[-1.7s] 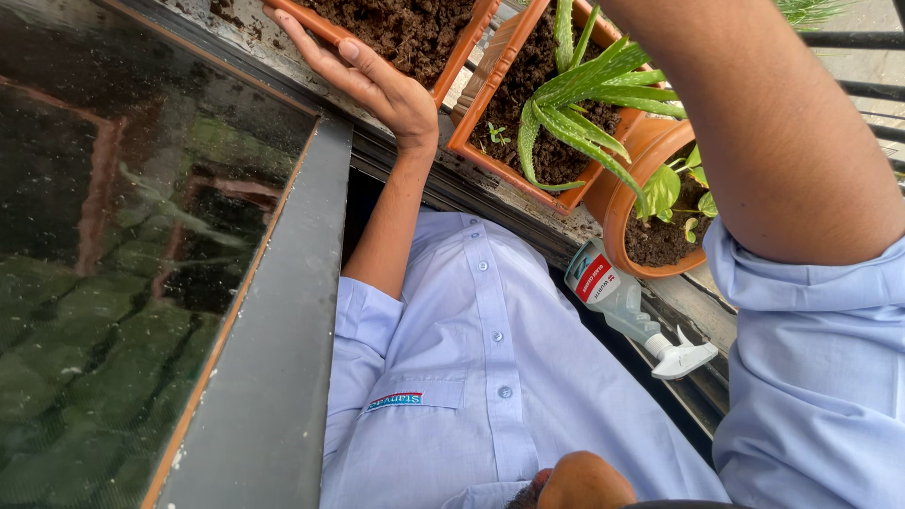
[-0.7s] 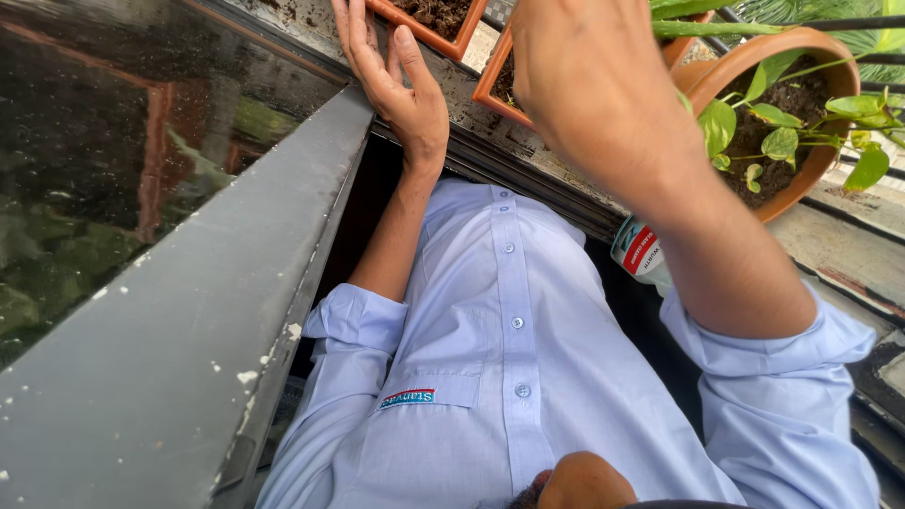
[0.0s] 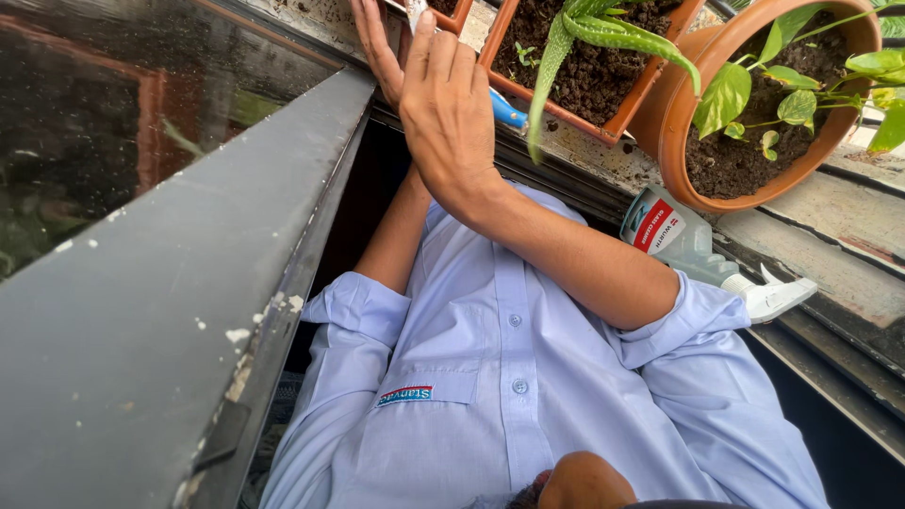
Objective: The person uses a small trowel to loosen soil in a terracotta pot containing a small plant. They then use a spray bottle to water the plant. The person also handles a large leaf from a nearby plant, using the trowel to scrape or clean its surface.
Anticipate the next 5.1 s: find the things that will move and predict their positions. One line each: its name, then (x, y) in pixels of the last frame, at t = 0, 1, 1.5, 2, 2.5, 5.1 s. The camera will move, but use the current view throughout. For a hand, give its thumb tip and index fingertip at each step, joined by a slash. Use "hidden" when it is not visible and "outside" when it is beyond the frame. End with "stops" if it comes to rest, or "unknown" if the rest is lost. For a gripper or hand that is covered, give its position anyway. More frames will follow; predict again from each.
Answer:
small trowel with blue and white handle: (438, 40) (460, 62) (479, 47) (447, 37) (495, 53) hidden
left hand: (446, 43)/(368, 10) (430, 46)/(390, 8) (424, 50)/(393, 4) (438, 54)/(419, 9) (437, 56)/(413, 5) (473, 37)/outside
right hand: (432, 76)/(439, 11) (468, 130)/(473, 63) (479, 67)/(478, 22) (459, 61)/(454, 26) (494, 60)/(502, 25) unknown

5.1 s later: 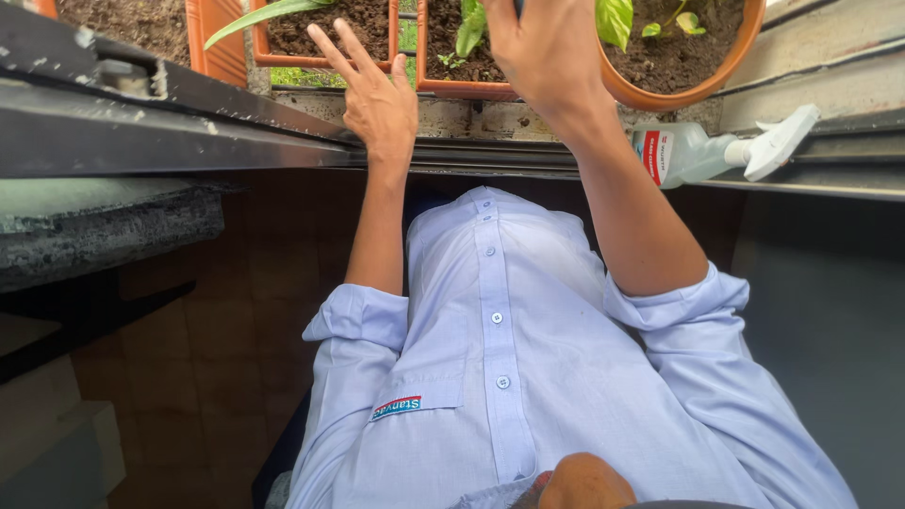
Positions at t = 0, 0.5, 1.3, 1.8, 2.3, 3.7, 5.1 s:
small trowel with blue and white handle: hidden (625, 127) (747, 213) (738, 213) (770, 264) (715, 220) (685, 204)
left hand: (401, 50)/(337, 28) (397, 14)/(354, 10) (345, 25)/(325, 15) (421, 120)/(418, 118) (626, 188)/(652, 171) (611, 224)/(625, 200) (588, 229)/(591, 217)

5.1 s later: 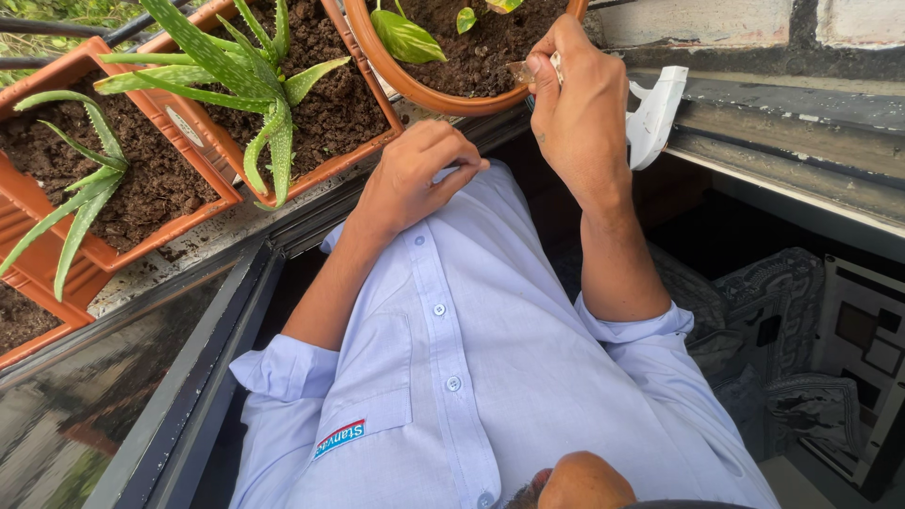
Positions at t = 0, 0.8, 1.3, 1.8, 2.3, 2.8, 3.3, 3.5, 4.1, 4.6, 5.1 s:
small trowel with blue and white handle: (553, 68) (549, 67) (548, 60) (557, 53) (569, 53) (565, 44) (579, 40) (600, 35) (555, 30) (560, 69) (565, 58)
left hand: (479, 167)/(469, 157) (477, 167)/(457, 158) (481, 138)/(464, 87) (478, 129)/(464, 77) (443, 164)/(454, 154) (457, 167)/(449, 154) (457, 163)/(450, 152) (456, 163)/(449, 151) (462, 162)/(452, 149) (513, 99)/(505, 52) (514, 62)/(512, 27)
right hand: (531, 48)/(537, 58) (520, 61)/(514, 66) (523, 57)/(515, 59) (521, 35)/(518, 43) (550, 6)/(554, 17) outside/(551, 23) outside/(565, 24) outside/(586, 24) (542, 31)/(552, 25) (552, 68)/(554, 43) (552, 51)/(564, 47)

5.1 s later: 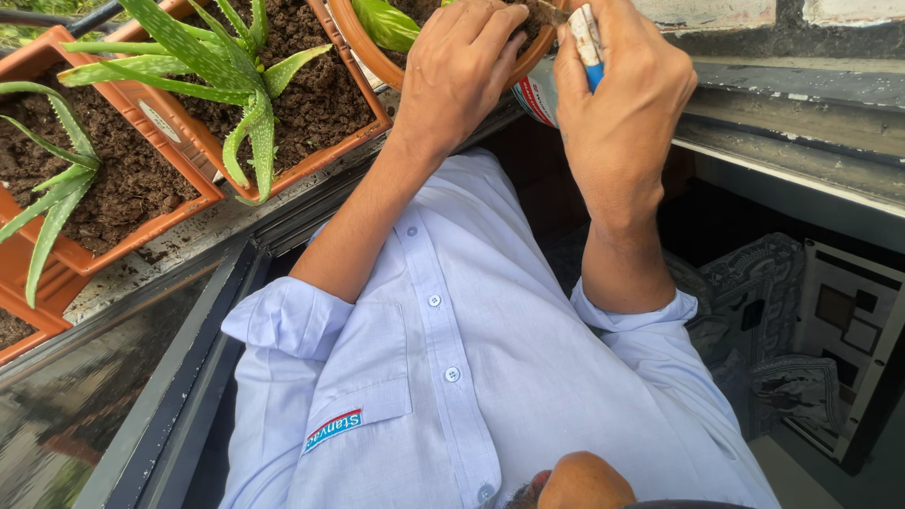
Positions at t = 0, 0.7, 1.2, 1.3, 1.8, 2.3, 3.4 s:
small trowel with blue and white handle: (584, 35) (600, 22) (599, 21) (600, 20) (595, 29) (597, 25) (594, 17)
left hand: (524, 41)/(525, 2) (477, 94)/(500, 67) (467, 116)/(464, 110) (442, 133)/(441, 121) (395, 115)/(389, 70) (379, 120)/(380, 91) (427, 146)/(405, 136)
right hand: (569, 28)/(583, 23) (583, 10)/(601, 21) (580, 10)/(594, 22) (584, 12)/(597, 21) (573, 18)/(589, 31) stops

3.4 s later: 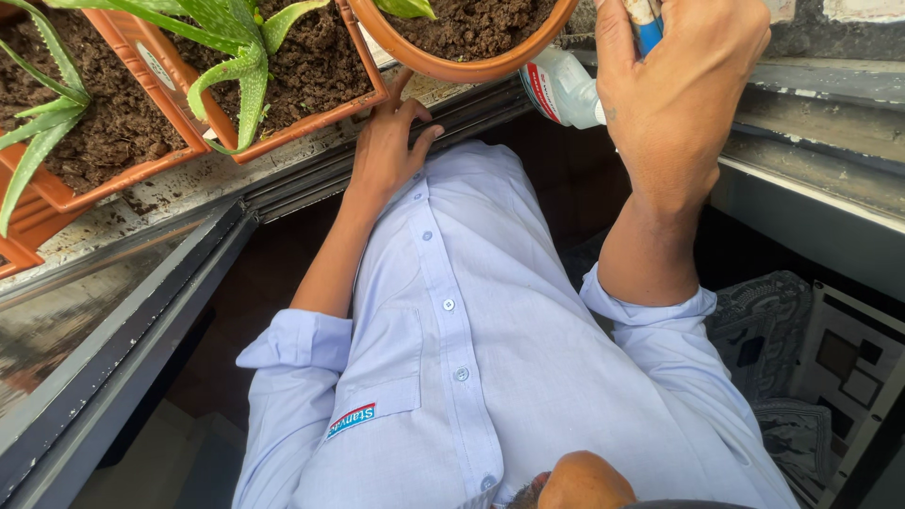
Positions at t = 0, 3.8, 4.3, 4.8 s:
left hand: (442, 130)/(421, 118) (262, 139)/(215, 121) (300, 126)/(258, 121) (248, 158)/(200, 131)

